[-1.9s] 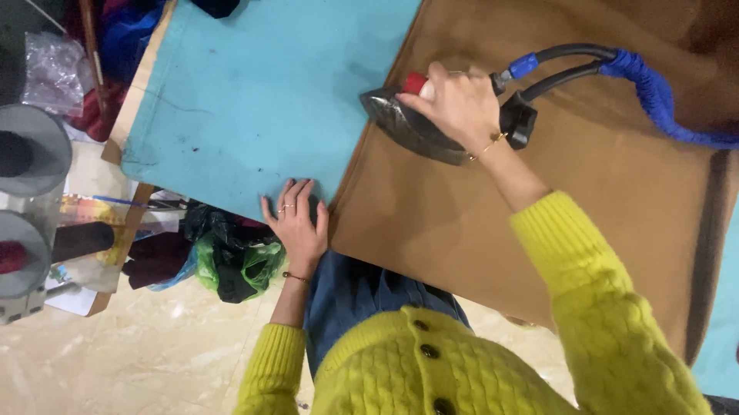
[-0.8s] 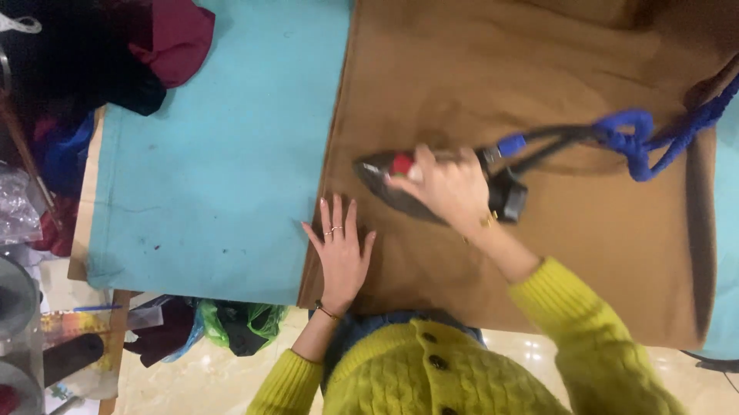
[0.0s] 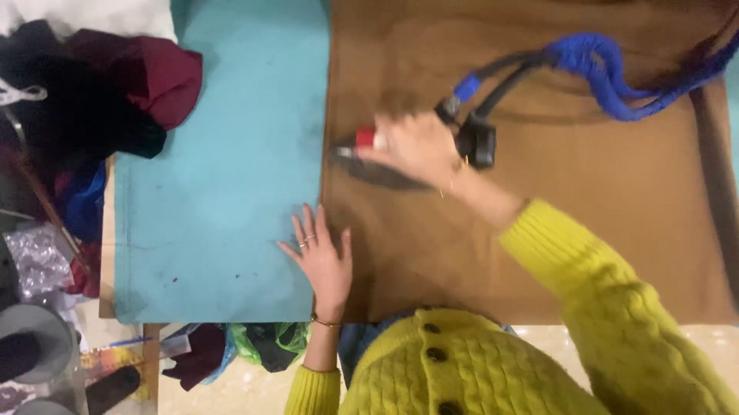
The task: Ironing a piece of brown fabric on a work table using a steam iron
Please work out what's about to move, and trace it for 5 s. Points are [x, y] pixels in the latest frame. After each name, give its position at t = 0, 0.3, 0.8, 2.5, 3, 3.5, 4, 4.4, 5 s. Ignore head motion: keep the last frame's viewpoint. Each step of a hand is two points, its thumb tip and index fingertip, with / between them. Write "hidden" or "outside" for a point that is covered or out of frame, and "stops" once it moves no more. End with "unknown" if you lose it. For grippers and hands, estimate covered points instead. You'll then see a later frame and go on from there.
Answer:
steam iron with red handle: [410, 153] [469, 241] [511, 193] [486, 161] [436, 74] [449, 117] [532, 258] [541, 145] [529, 116]
left hand: [348, 233]/[321, 208] [350, 230]/[327, 202] [398, 205]/[379, 172] unknown
right hand: [360, 158]/[385, 129] [418, 265]/[442, 237] [470, 192]/[499, 174] [429, 162]/[454, 144] [402, 42]/[422, 40] [411, 104]/[422, 95] [482, 261]/[516, 244] [496, 132]/[538, 118] [483, 92]/[519, 83]

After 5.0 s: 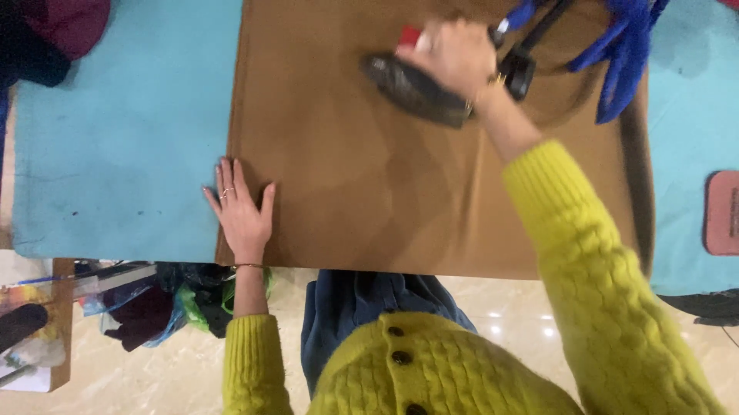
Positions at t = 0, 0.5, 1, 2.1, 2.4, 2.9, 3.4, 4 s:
steam iron with red handle: [445, 81] [454, 229] [431, 98] [423, 230] [423, 176] [418, 67] [430, 227] [727, 250]
right hand: [398, 53]/[436, 48] [412, 246]/[437, 220] [381, 83]/[419, 71] [374, 247]/[401, 220] [377, 180]/[403, 158] [367, 47]/[407, 32] [403, 245]/[416, 216] outside

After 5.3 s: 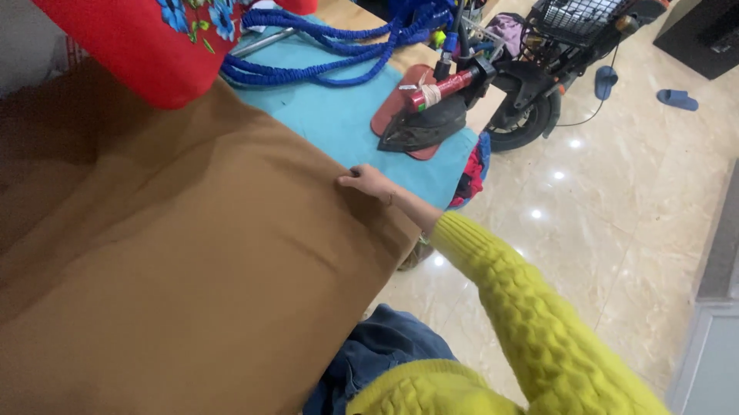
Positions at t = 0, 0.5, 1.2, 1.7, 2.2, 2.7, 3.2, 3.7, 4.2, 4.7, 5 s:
brown fabric: [185, 254] [156, 322] [262, 370] [191, 356] [210, 302] [187, 278] [165, 273] [196, 267] [146, 309] [173, 327] [173, 327]
right hand: [336, 182]/[346, 179] [356, 164]/[360, 154] [461, 271]/[460, 271] [419, 223]/[415, 214] [324, 181]/[317, 158] [271, 112]/[277, 102] [206, 80]/[200, 61] [227, 75]/[227, 61] [315, 215]/[306, 193] [383, 214]/[383, 190] [333, 262]/[323, 236]

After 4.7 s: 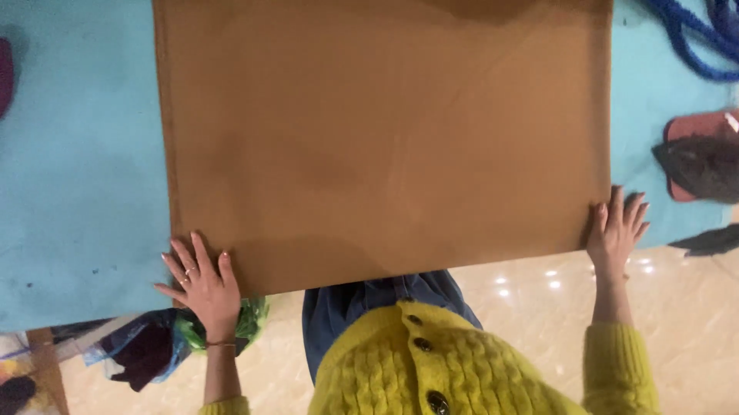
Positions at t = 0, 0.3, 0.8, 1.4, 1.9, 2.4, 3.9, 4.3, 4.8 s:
steam iron with red handle: [702, 165] [702, 165] [702, 165] [704, 182] [525, 189] [499, 86] [486, 61] [484, 61] [463, 207]
left hand: [227, 255]/[192, 235] [326, 228]/[300, 199] [415, 227]/[393, 195] [528, 251]/[531, 213] [423, 226]/[410, 196] [281, 174]/[249, 149] [273, 173]/[241, 150] [271, 171]/[238, 150] [252, 137]/[224, 112]
right hand: [601, 206]/[620, 187] [520, 201]/[536, 174] [699, 183]/outside [731, 170]/outside [507, 188]/[537, 154] [480, 35]/[519, 35] [460, 21]/[497, 16] [451, 16]/[488, 14] [438, 210]/[463, 189]

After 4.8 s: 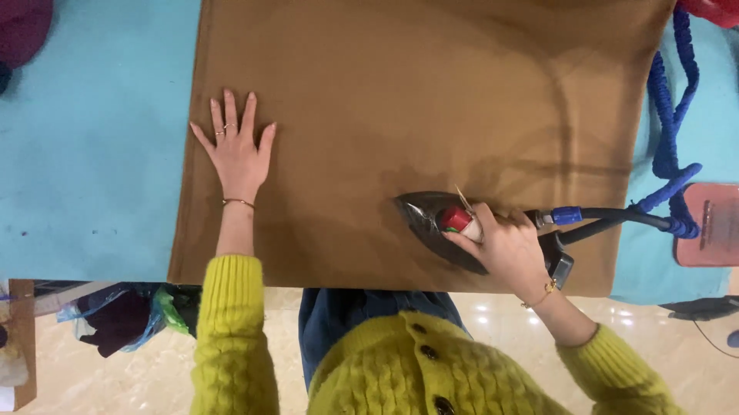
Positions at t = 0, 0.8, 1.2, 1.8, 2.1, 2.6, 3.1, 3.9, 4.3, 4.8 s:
steam iron with red handle: [473, 234] [471, 51] [438, 167] [398, 107] [415, 36] [388, 125] [352, 75] [337, 150] [330, 201] [266, 93]
left hand: [277, 127]/[254, 97] [271, 125]/[249, 95] [278, 110]/[252, 86] [272, 88]/[249, 56] [271, 77]/[246, 44] [271, 32]/[258, 2] [279, 117]/[242, 85] [239, 208]/[198, 188] [221, 226]/[179, 210] [212, 229]/[172, 213]
right hand: [449, 233]/[478, 217] outside/[486, 6] [415, 154]/[450, 146] [379, 88]/[417, 84] outside [366, 122]/[397, 106] [319, 70]/[355, 51] [306, 157]/[336, 131] [301, 211]/[321, 183] [202, 79]/[239, 53]

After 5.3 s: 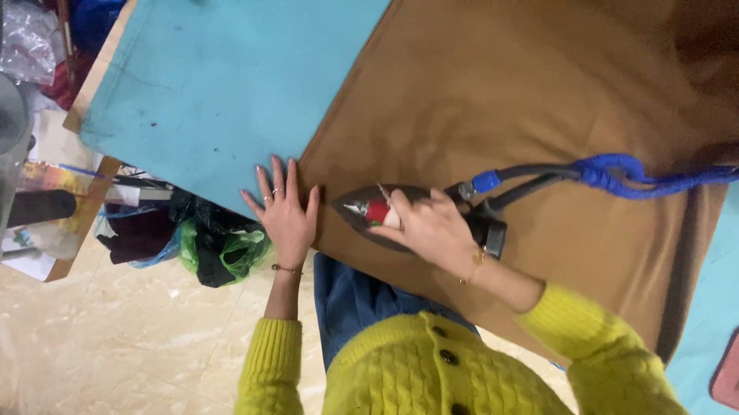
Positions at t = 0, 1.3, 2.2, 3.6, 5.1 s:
steam iron with red handle: [413, 219] [461, 190] [572, 142] [627, 231] [544, 289]
left hand: [319, 187]/[293, 160] [317, 191]/[291, 164] [316, 185]/[292, 160] [472, 217]/[470, 182] [513, 171]/[519, 134]
right hand: [374, 230]/[395, 196] [433, 182]/[461, 165] [569, 111]/[613, 111] [659, 206]/[715, 197] [641, 235]/[634, 220]

